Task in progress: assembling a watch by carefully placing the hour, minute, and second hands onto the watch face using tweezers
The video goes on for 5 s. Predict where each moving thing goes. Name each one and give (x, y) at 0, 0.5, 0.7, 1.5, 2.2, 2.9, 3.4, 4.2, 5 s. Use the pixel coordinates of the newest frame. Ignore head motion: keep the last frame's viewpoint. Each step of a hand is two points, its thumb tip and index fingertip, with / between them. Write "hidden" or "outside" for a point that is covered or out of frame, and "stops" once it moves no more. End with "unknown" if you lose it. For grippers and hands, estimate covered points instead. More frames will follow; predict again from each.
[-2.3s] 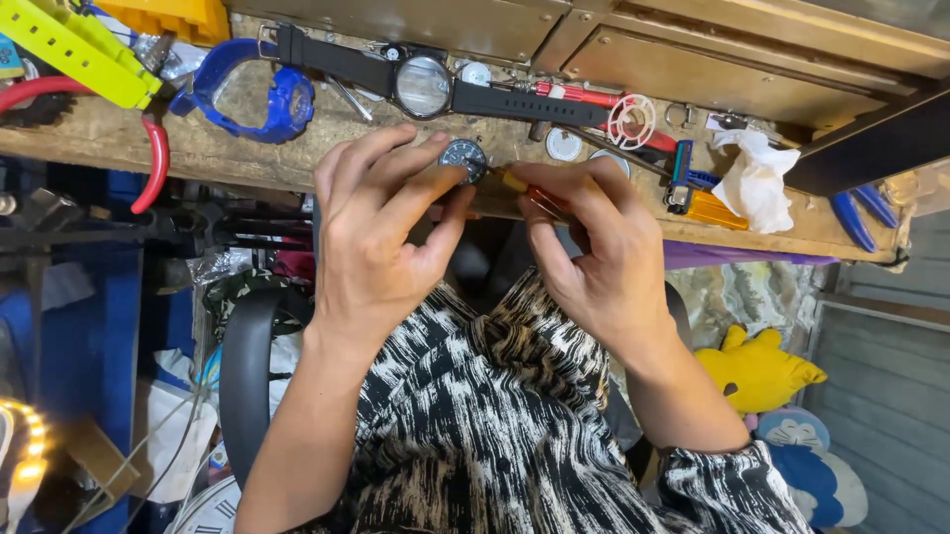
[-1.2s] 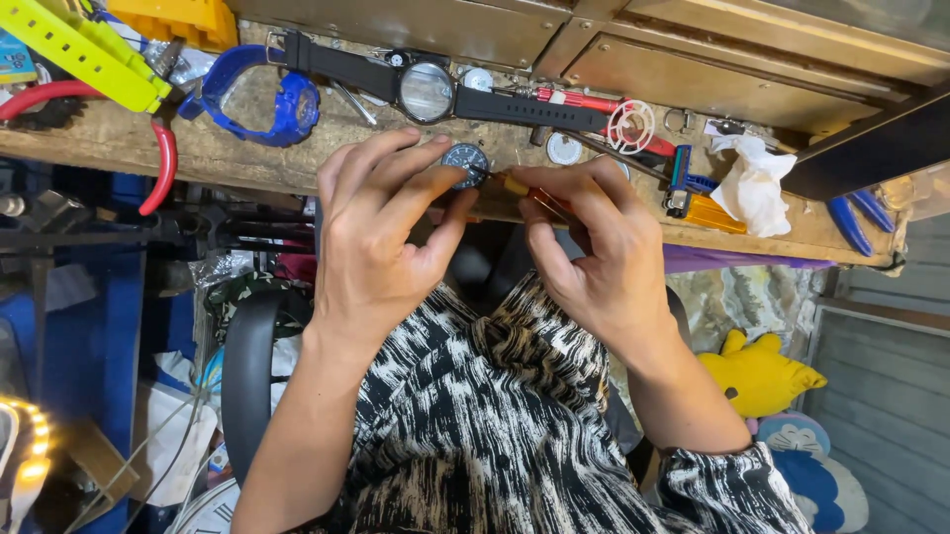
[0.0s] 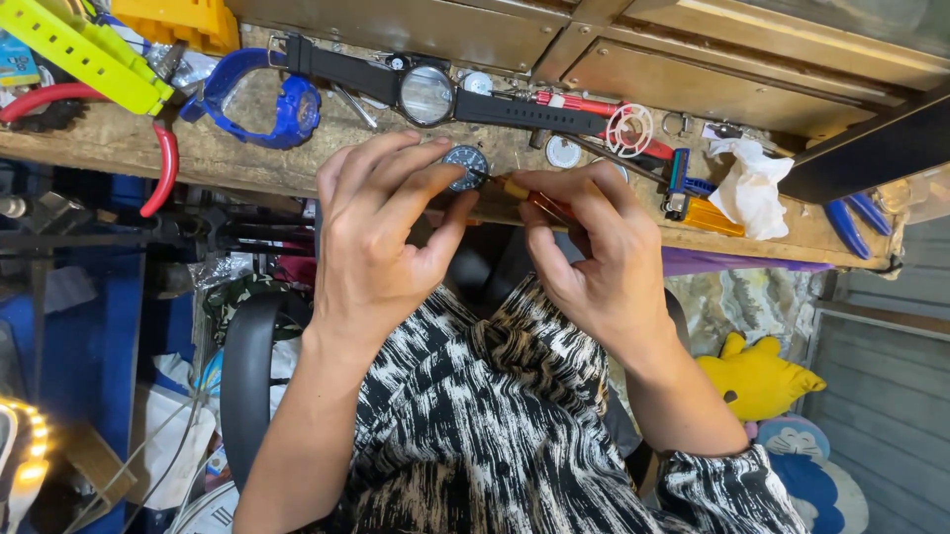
orange-handled screwdriver: (540, 199) (542, 199) (542, 198) (578, 184) (604, 189) (672, 156) (667, 157) stops
metal tweezers: (619, 160) (619, 160) (619, 160) (619, 160) (619, 160) (619, 160) (619, 160) (507, 159) (497, 157)
left hand: (469, 191)/(457, 174) (468, 190)/(455, 168) (468, 192)/(455, 172) (468, 189)/(459, 161) (470, 188)/(462, 165) (461, 195)/(441, 118) (459, 192)/(445, 129) (456, 189)/(447, 136) (455, 184)/(451, 135)
right hand: (532, 207)/(520, 183) (536, 206)/(524, 182) (534, 206)/(525, 184) (571, 191)/(567, 169) (607, 201)/(602, 182) (660, 156)/(666, 147) (662, 150)/(682, 131) (515, 160)/(511, 156) (510, 157)/(498, 155)

